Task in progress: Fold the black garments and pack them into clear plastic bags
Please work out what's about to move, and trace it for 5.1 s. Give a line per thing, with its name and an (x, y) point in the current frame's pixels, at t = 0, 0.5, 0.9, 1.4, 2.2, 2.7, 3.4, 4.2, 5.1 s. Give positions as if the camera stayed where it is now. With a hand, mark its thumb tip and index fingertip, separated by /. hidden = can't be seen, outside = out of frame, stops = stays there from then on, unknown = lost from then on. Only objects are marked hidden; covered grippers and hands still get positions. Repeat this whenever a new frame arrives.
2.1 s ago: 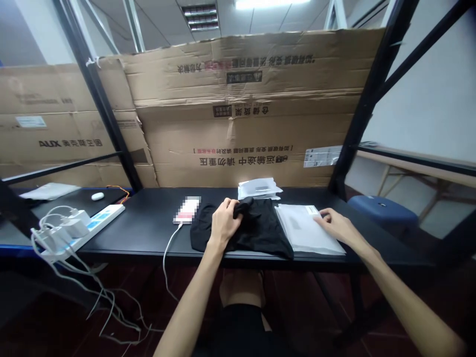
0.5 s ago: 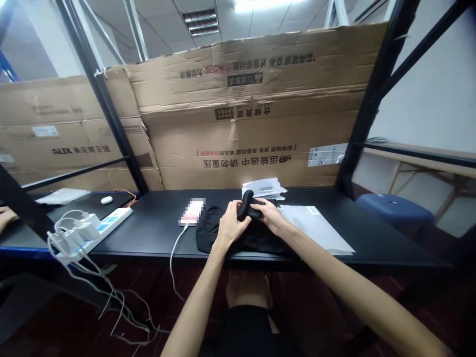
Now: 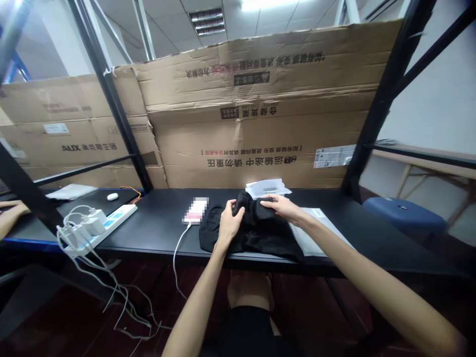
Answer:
black garment: (251, 208) (256, 212) (256, 213) (254, 216) (249, 217) (251, 216) (249, 218) (249, 226) (252, 226)
left hand: (242, 208)/(239, 203) (231, 207)/(226, 201) (245, 213)/(241, 206) (247, 220)/(241, 210) (208, 212)/(211, 204) (222, 206)/(225, 202) (218, 207)/(221, 208) (215, 234)/(218, 242) (232, 211)/(235, 210)
right hand: (260, 204)/(259, 201) (277, 209)/(277, 208) (278, 212)/(276, 208) (276, 214)/(273, 213) (276, 213)/(273, 213) (279, 209)/(276, 207) (286, 213)/(279, 208) (291, 236)/(282, 234) (283, 211)/(281, 211)

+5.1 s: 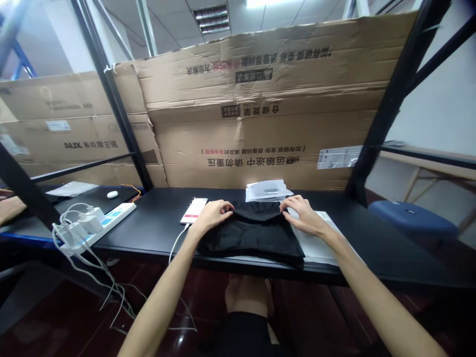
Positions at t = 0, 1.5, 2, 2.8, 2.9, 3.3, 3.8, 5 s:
clear plastic bag: (267, 188) (267, 188) (267, 188) (265, 190) (266, 189) (258, 193) (259, 202) (260, 202)
left hand: (231, 212)/(234, 211) (245, 211)/(247, 203) (241, 229)/(242, 216) (241, 220)/(246, 215) (243, 220)/(248, 217) (245, 206)/(251, 202) (258, 207)/(261, 206) (269, 213)/(266, 212)
right hand: (284, 213)/(282, 214) (263, 221)/(266, 207) (263, 245)/(266, 224) (290, 194)/(281, 189) (287, 193)/(280, 191) (274, 190)/(270, 191) (268, 207)/(263, 205) (269, 208)/(270, 214)

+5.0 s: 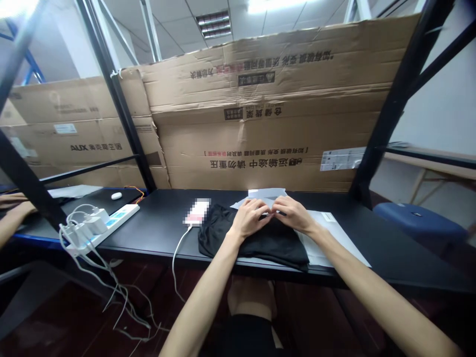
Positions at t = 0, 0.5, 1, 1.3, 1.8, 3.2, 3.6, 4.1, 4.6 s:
black garment: hidden hidden hidden hidden (265, 203) (260, 216) (264, 213) (268, 211) (268, 211)
clear plastic bag: (263, 204) (267, 202) (266, 199) (264, 200) (269, 198) (280, 220) (293, 212) (321, 236) (320, 238)
left hand: (272, 215)/(270, 214) (262, 208)/(260, 208) (250, 203)/(249, 204) (240, 201)/(240, 204) (255, 205)/(261, 202) (257, 210)/(268, 207) (252, 213)/(270, 203) (253, 212)/(266, 200) (252, 211)/(263, 200)
right hand: (273, 210)/(273, 215) (275, 206)/(278, 210) (283, 200)/(286, 204) (285, 198)/(289, 202) (283, 199)/(286, 204) (278, 201)/(276, 209) (295, 198)/(296, 201) (334, 220)/(339, 220) (306, 227)/(307, 221)

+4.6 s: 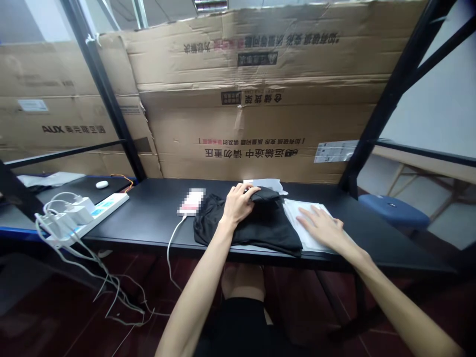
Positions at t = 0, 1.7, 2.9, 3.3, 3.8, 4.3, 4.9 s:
black garment: (264, 200) (262, 198) (254, 202) (252, 205) (252, 207) (247, 206) (248, 207)
clear plastic bag: (314, 225) (329, 224) stops
left hand: (249, 201)/(260, 189) (251, 200)/(257, 190) (244, 195)/(240, 196) (236, 198)/(231, 195) (262, 208)/(248, 198) (220, 190)/(222, 190) (215, 197)/(217, 193)
right hand: (299, 216)/(299, 210) (308, 210)/(312, 202) (273, 198)/(273, 196) (273, 203)/(272, 202) (273, 204)/(269, 205) (277, 202)/(271, 204) (278, 200)/(276, 198)

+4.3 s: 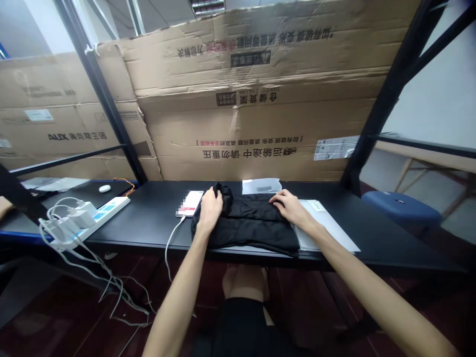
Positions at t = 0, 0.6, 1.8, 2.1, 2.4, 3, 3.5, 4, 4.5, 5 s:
black garment: (245, 206) (246, 207) (246, 220) (248, 220) (248, 220) (250, 220) (251, 216) (251, 213) (249, 220) (247, 220)
left hand: (217, 191)/(220, 192) (213, 198)/(216, 194) (199, 230)/(216, 230) (208, 215)/(218, 219) (229, 213)/(235, 206) (225, 205)/(231, 203) (229, 191)/(231, 191) (227, 184)/(227, 180) (241, 204)/(240, 198) (222, 206)/(222, 198)
right hand: (275, 202)/(270, 204) (276, 200)/(275, 198) (292, 245)/(287, 247) (281, 213)/(275, 209) (282, 220)/(276, 211) (284, 206)/(279, 203) (282, 188)/(281, 189) unknown

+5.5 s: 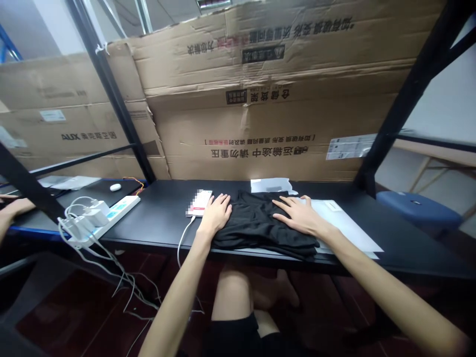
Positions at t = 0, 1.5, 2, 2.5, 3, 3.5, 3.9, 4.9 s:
black garment: hidden (264, 175) hidden hidden hidden hidden hidden (270, 186)
clear plastic bag: (271, 185) (261, 174) (259, 184) (267, 187) (264, 185) (271, 189) (277, 188) (276, 187)
left hand: (230, 205)/(231, 197) (258, 206)/(261, 202) (257, 201)/(264, 199) (273, 190)/(273, 187) (276, 195)/(274, 194) (273, 194)/(273, 195) (266, 190)/(265, 191) (260, 188)/(264, 185)
right hand: (274, 214)/(273, 201) (280, 168)/(278, 169) (278, 184)/(277, 185) (277, 192)/(273, 190) (278, 194)/(277, 194) (282, 194)/(282, 196) (290, 189)/(290, 190) (287, 186)/(288, 188)

